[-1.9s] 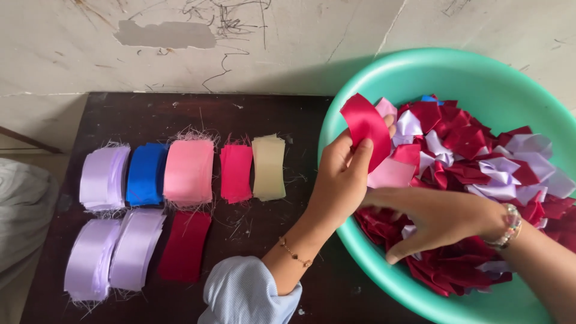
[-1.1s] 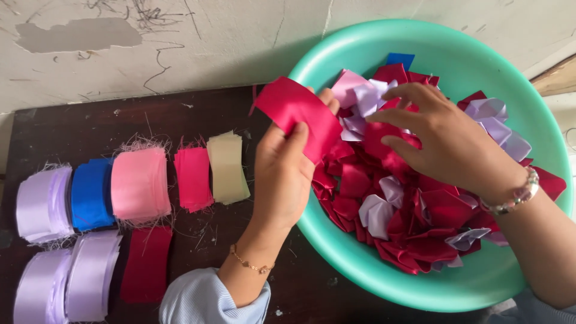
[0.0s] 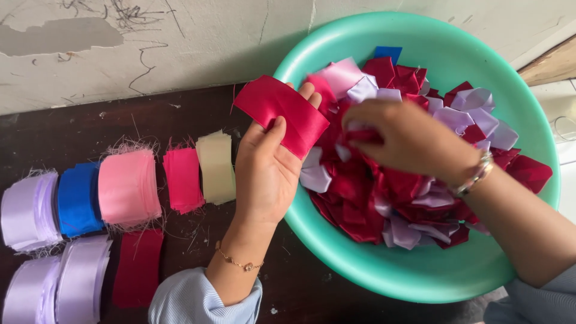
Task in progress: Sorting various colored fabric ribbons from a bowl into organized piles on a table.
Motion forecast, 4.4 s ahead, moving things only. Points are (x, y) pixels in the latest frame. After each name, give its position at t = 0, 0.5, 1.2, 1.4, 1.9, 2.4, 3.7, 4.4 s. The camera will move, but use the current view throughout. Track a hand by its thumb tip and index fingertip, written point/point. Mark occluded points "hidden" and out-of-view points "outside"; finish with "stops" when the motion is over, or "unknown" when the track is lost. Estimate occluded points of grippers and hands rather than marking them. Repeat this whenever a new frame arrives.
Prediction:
red satin ribbon strip: (282, 113) (282, 115) (281, 111) (283, 110) (283, 109) (284, 109) (284, 109) (328, 115)
lavender satin ribbon strip: hidden hidden hidden hidden hidden hidden (405, 121) (397, 107)
left hand: (282, 125)/(291, 90) (283, 126)/(292, 91) (283, 121)/(292, 88) (284, 122)/(293, 87) (283, 120)/(292, 84) (284, 121)/(293, 85) (284, 121)/(295, 86) (323, 138)/(306, 84)
right hand: (361, 145)/(346, 130) (418, 236)/(356, 160) (402, 183)/(374, 152) (376, 213)/(329, 186) (369, 158)/(358, 129) (414, 177)/(409, 156) (421, 137)/(411, 130) (410, 126)/(404, 108)

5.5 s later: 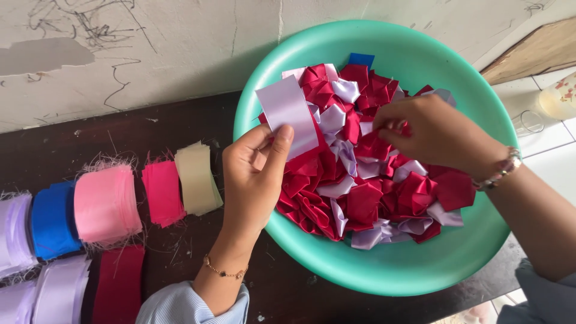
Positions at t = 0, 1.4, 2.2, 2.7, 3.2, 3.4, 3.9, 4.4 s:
red satin ribbon strip: (311, 155) (290, 160) (288, 149) (291, 151) (297, 152) (298, 152) (306, 163) (402, 101)
lavender satin ribbon strip: (288, 115) (274, 116) (263, 107) (266, 108) (269, 108) (276, 111) (321, 152) (400, 117)
left hand: (290, 135)/(300, 132) (282, 134)/(294, 132) (268, 124)/(281, 127) (271, 124)/(282, 119) (270, 124)/(281, 123) (275, 126)/(288, 119) (322, 157)/(307, 106) (376, 245)/(350, 187)
right hand: (388, 136)/(376, 130) (396, 97)/(383, 90) (388, 145)/(379, 124) (406, 196)/(408, 173) (401, 123)/(391, 83) (400, 127)/(391, 117) (428, 157)/(419, 160) (415, 156)/(417, 133)

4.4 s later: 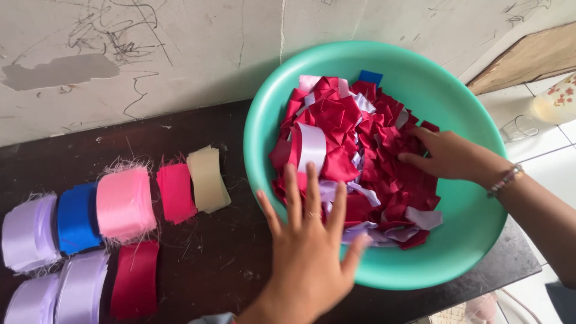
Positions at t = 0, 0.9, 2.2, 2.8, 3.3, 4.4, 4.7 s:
green plastic bowl: (376, 165) (379, 184) (372, 180) stops
lavender satin ribbon strip: hidden hidden hidden hidden hidden (321, 183) (311, 191)
heap of folded red and lavender ribbons: (358, 162) (364, 167) (372, 166) (364, 167) (368, 167) stops
left hand: (367, 235)/(343, 184) (270, 143)/(228, 106) (322, 215)/(323, 216) (314, 223)/(311, 208) (302, 212)/(303, 196) (281, 145)/(292, 126) (334, 208)/(342, 167)
right hand: (406, 158)/(408, 136) (368, 265)/(334, 258) (346, 221)/(342, 213) (415, 233)/(379, 224) (331, 223)/(321, 212) (339, 171)/(330, 162) (330, 186)/(322, 187)

